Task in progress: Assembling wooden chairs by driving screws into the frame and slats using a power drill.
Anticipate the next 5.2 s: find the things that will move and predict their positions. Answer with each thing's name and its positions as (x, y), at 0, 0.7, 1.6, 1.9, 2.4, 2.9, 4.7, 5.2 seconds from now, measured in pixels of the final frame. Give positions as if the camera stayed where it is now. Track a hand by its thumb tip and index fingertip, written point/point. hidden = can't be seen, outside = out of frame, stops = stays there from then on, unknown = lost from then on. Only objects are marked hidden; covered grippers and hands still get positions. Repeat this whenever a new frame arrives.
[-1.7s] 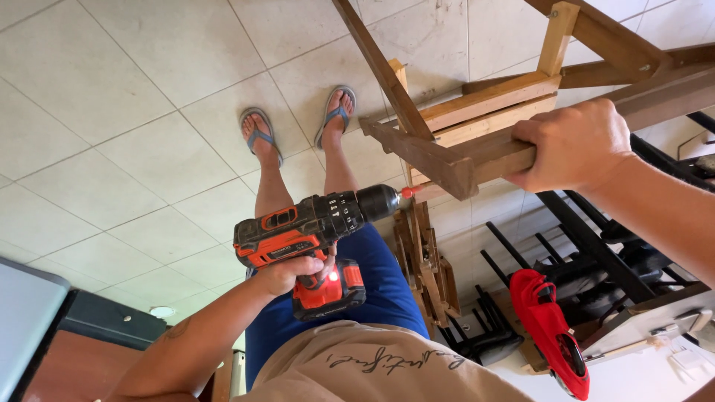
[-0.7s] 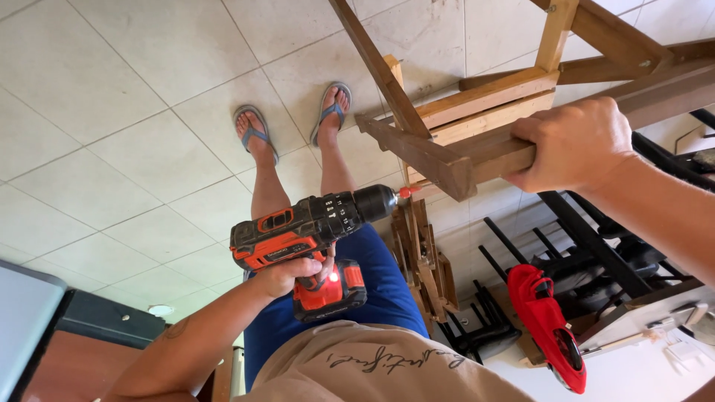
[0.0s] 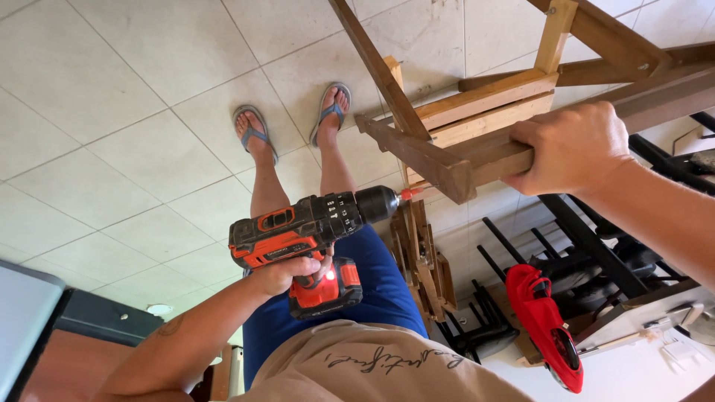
orange and black cordless drill: (309, 231) (310, 231) (308, 229) (310, 225) (309, 223) (314, 221) (285, 218) (295, 232)
wooden chair with slatted seat: (509, 105) (506, 109) (481, 96) (485, 92) (484, 93) (484, 91) (460, 111) (491, 116)
left hand: (321, 265)/(323, 270) (321, 259)/(315, 266) (320, 217)/(325, 213) (320, 214)/(326, 212) (322, 215)/(325, 215) (326, 212)/(332, 212) (269, 210)/(297, 207) (306, 249)/(308, 244)
right hand: (505, 169)/(537, 157) (509, 165)/(535, 157) (500, 173)/(507, 168) (502, 173)/(506, 166) (506, 174)/(510, 166) (506, 172)/(505, 165) (478, 159)/(482, 149) (506, 167)/(511, 158)

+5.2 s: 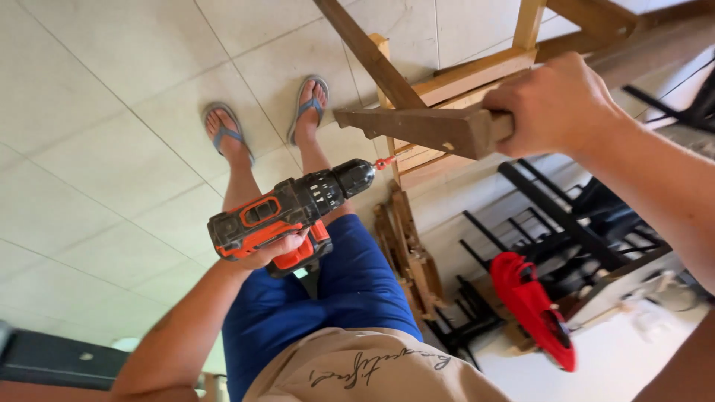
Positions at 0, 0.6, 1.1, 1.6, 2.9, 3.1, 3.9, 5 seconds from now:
orange and black cordless drill: (287, 217) (290, 211) (294, 201) (292, 197) (285, 202) (282, 200) (284, 206) (290, 211)
wooden chair with slatted seat: (486, 80) (500, 93) (479, 85) (476, 80) (468, 75) (467, 73) (466, 63) (471, 77)
left hand: (301, 235)/(303, 229) (307, 235)/(312, 230) (313, 228)/(314, 227) (308, 223)/(316, 208) (225, 192)/(230, 196) (221, 193)/(228, 198) (211, 183)/(223, 191) (217, 213)/(232, 224)
right hand: (506, 130)/(510, 121) (565, 105)/(575, 106) (565, 63)/(535, 62) (574, 58)/(531, 67) (566, 64)/(530, 63) (567, 64)/(536, 78) (563, 64)/(524, 59) (566, 85)/(537, 73)

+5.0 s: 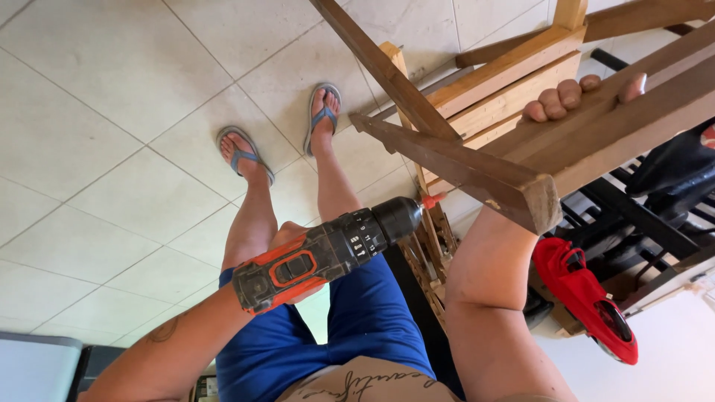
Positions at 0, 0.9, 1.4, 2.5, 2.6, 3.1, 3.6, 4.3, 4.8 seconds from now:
orange and black cordless drill: (321, 257) (325, 258) (325, 254) (337, 249) (339, 248) (337, 246) (339, 247) (314, 272) (175, 272)
wooden chair with slatted seat: (508, 95) (512, 94) (508, 95) (516, 90) (515, 88) (517, 90) (510, 87) (498, 100) (505, 73)
left hand: (249, 273)/(265, 280) (256, 262)/(274, 273) (263, 264)/(282, 277) (270, 256)/(290, 273) (272, 255)/(293, 272) (273, 255)/(295, 275) (316, 248)/(339, 265) (297, 261)/(326, 271) (209, 271)/(141, 238)
right hand: (629, 88)/(592, 84) (625, 98)/(592, 84) (634, 90)/(588, 86) (642, 87)/(594, 85) (641, 86)/(594, 84) (637, 87)/(592, 84) (644, 80)/(591, 80) (598, 67)/(543, 49) (385, 233)/(386, 228)

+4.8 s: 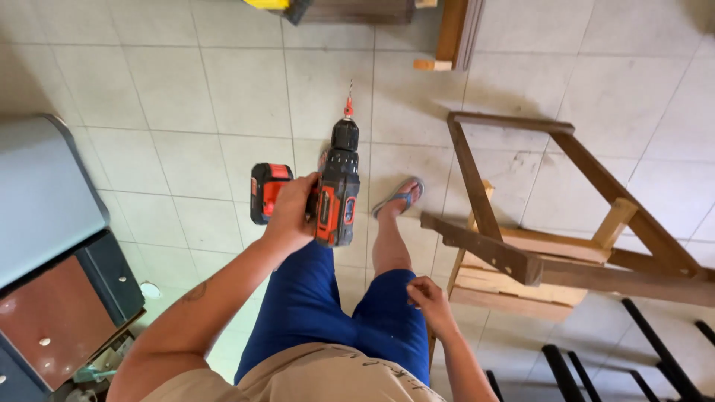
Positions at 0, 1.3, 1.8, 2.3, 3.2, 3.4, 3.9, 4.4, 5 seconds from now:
orange and black cordless drill: (326, 195) outside outside outside stops
yellow cordless drill: (268, 4) outside (323, 15) (262, 6) (192, 69) (187, 86) (161, 257) outside outside
dark wood screw: hidden hidden outside outside (354, 80) (350, 102) (353, 230) outside outside
left hand: (332, 210)/(325, 172) (178, 16)/outside outside (244, 62)/(267, 36) (203, 107)/(203, 104) (202, 129)/(203, 127) (194, 260)/(203, 245) outside outside
right hand: (409, 285)/(410, 283) outside (295, 61)/(320, 54) (248, 62)/(272, 48) (373, 34)/(378, 36) (351, 120)/(356, 113) (384, 297)/(376, 295) outside/(356, 399) outside

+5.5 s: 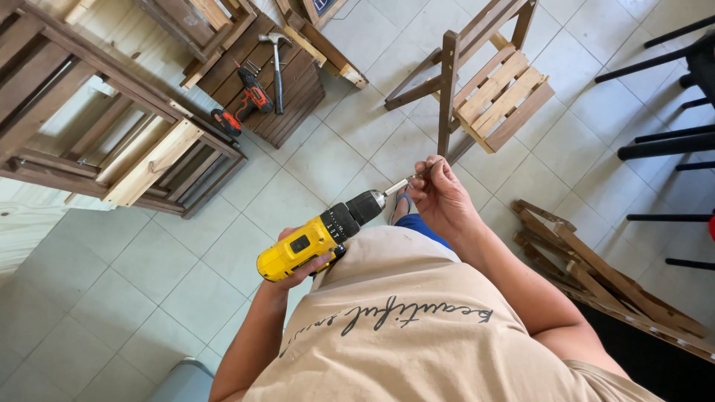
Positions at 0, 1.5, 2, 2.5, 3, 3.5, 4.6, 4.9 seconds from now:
yellow cordless drill: (313, 241) (412, 153) (416, 126) (416, 126) (414, 120) (411, 116) stops
dark wood screw: (422, 171) (452, 80) (446, 74) (450, 71) stops
left hand: (330, 249)/(327, 246) (431, 154)/(430, 161) (431, 121)/(432, 133) (430, 122)/(428, 136) (429, 116)/(427, 130) (426, 116)/(422, 129) (421, 112)/(424, 121) (421, 109)/(424, 120)
right hand: (439, 161)/(429, 163) (453, 82)/(448, 84) (450, 75)/(447, 77) (454, 71)/(451, 75) stops

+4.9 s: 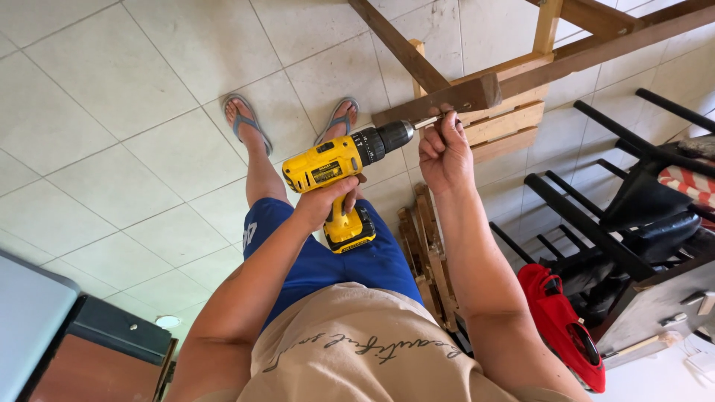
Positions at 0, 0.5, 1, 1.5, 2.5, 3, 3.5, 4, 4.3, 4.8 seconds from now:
yellow cordless drill: (336, 170) (334, 169) (332, 163) (336, 153) (341, 152) (351, 164) (352, 160) (352, 169) (356, 171) (367, 172)
wooden chair with slatted seat: (500, 73) (500, 73) (499, 74) (498, 72) (510, 62) (504, 39) (469, 18) (461, 3) stops
dark wood screw: (442, 115) (438, 119) (441, 116) (452, 112) (467, 110) (467, 112) (474, 103) (476, 113) (478, 115) (483, 116)
brass-headed wood screw: hidden hidden (541, 51) (521, 62) (522, 62) (502, 64) (514, 63) stops
left hand: (358, 176)/(353, 200) (355, 182)/(354, 192) (350, 178)/(354, 179) (353, 171)/(356, 174) (362, 172)/(368, 170) (370, 184)/(371, 178) (362, 178)/(355, 182) (362, 183)/(354, 186) (366, 183)/(358, 184) (376, 179)/(367, 179)
right hand: (452, 112)/(446, 108) (565, 59)/(558, 73) (533, 43)/(545, 68) (530, 67)/(544, 81) (536, 67)/(546, 84) (491, 65)/(495, 81) (487, 70)/(508, 101) (484, 62)/(505, 90) stops

